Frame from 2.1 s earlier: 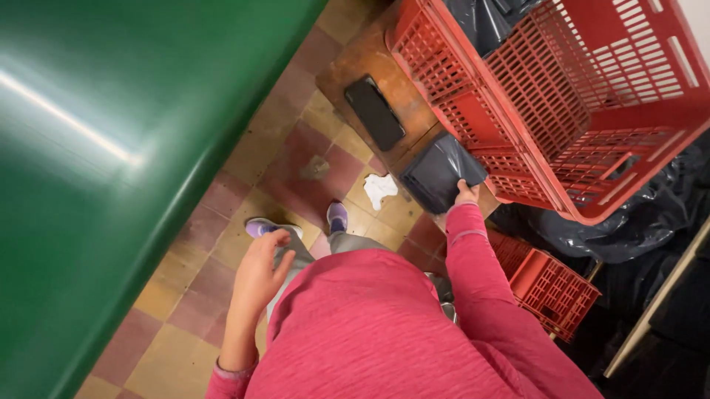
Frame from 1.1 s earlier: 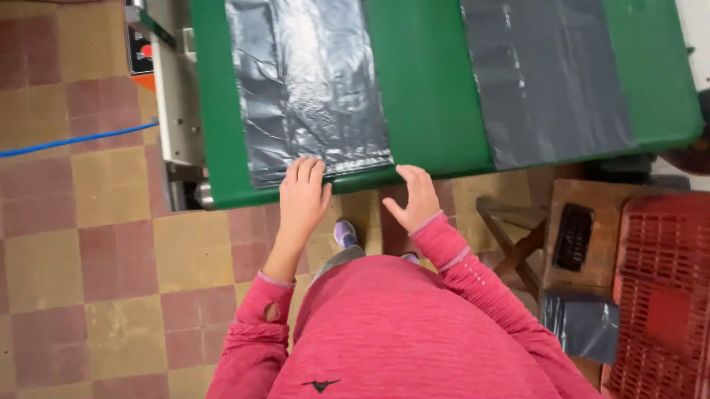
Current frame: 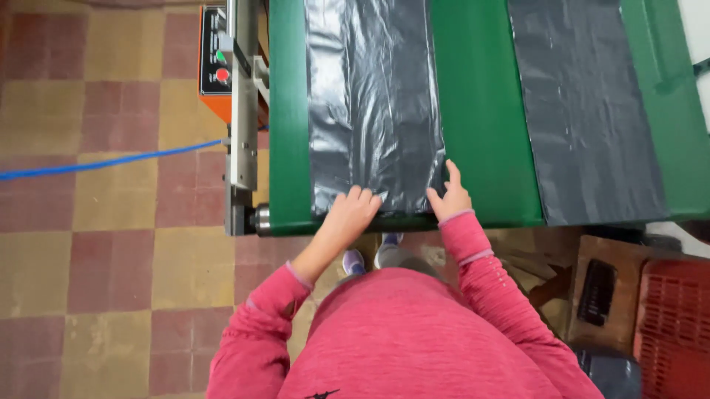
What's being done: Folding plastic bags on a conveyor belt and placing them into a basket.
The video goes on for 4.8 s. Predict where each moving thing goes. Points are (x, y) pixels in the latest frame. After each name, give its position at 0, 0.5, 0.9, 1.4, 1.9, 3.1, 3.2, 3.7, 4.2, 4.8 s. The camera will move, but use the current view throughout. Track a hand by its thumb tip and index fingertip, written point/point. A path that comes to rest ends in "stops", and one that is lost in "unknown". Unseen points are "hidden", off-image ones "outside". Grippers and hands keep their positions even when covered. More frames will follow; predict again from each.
black plastic bag: (374, 94) (397, 106) (405, 98) (405, 109) (415, 130) (403, 133) (407, 137) (375, 153) stops
black plastic bag: (586, 100) (586, 100) (586, 100) (586, 100) (586, 100) (586, 100) (586, 100) (579, 115) (563, 113) (544, 114)
left hand: (369, 210)/(372, 204) (345, 216)/(349, 203) (346, 52)/(340, 50) (370, 62)/(354, 43) (323, 112)/(360, 109) (391, 107)/(377, 117) (394, 115)/(378, 115) (555, 226)/(571, 215) (558, 72)/(539, 62) (558, 29)/(539, 9)
right hand: (429, 190)/(452, 159) (497, 196)/(475, 201) (487, 31)/(455, 52) (428, 57)/(432, 42) (470, 139)/(469, 132) (431, 137)/(427, 141) (453, 162)/(449, 155) (604, 240)/(611, 189) (676, 74)/(683, 63) (592, 43)/(602, 27)

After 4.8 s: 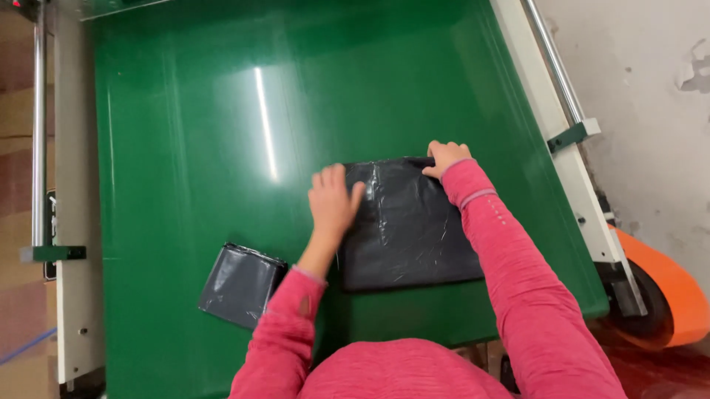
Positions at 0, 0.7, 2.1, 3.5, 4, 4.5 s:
black plastic bag: (241, 285) (241, 285) (249, 268) outside outside hidden
black plastic bag: (408, 225) (420, 277) (263, 308) outside outside outside
left hand: (361, 183)/(341, 166) (371, 306)/(345, 271) (236, 303)/(223, 301) outside outside outside
right hand: (424, 171)/(430, 155) (463, 293)/(457, 285) (303, 300)/(309, 282) outside outside outside

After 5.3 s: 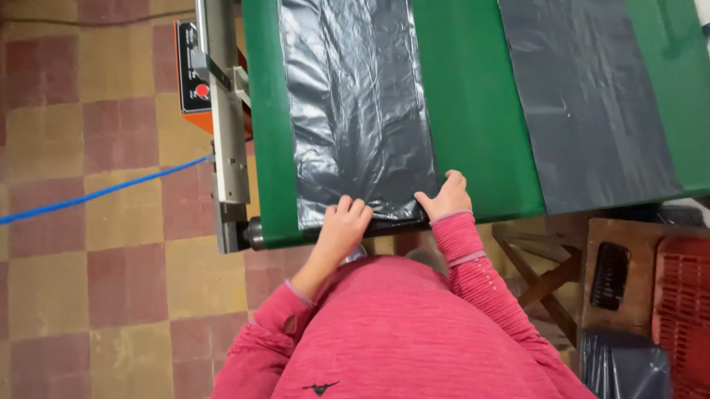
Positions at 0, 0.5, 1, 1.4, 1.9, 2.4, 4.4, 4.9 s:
black plastic bag: (357, 105) (348, 110) (358, 108) (390, 112) (388, 123) (388, 109) (456, 196) (402, 171)
left hand: (361, 221)/(363, 217) (363, 226)/(365, 220) (381, 227)/(371, 203) (341, 234)/(342, 221) (329, 68)/(322, 63) (344, 82)/(363, 95) (437, 167)/(431, 153) (356, 202)/(355, 183)
right hand: (418, 193)/(451, 173) (417, 198)/(444, 181) (420, 195)/(424, 186) (488, 205)/(481, 175) (435, 62)/(455, 60) (423, 69)/(424, 55) unknown

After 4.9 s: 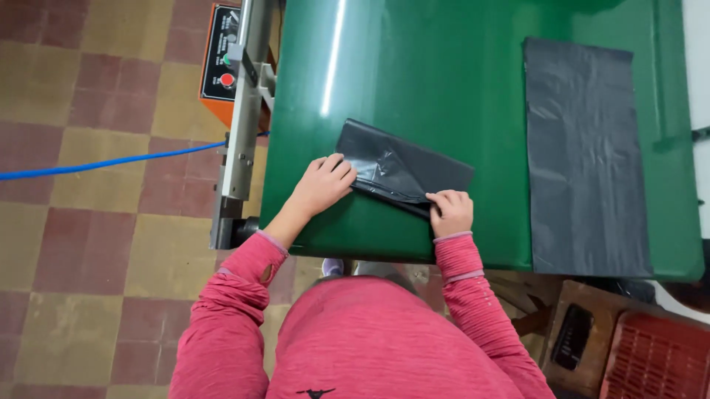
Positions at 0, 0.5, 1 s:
black plastic bag: (404, 170) (449, 182) (450, 202)
left hand: (348, 191)/(352, 172) (424, 202)/(418, 202) (442, 189)/(431, 173)
right hand: (435, 203)/(430, 197) (416, 225)/(415, 207) (474, 268)/(485, 240)

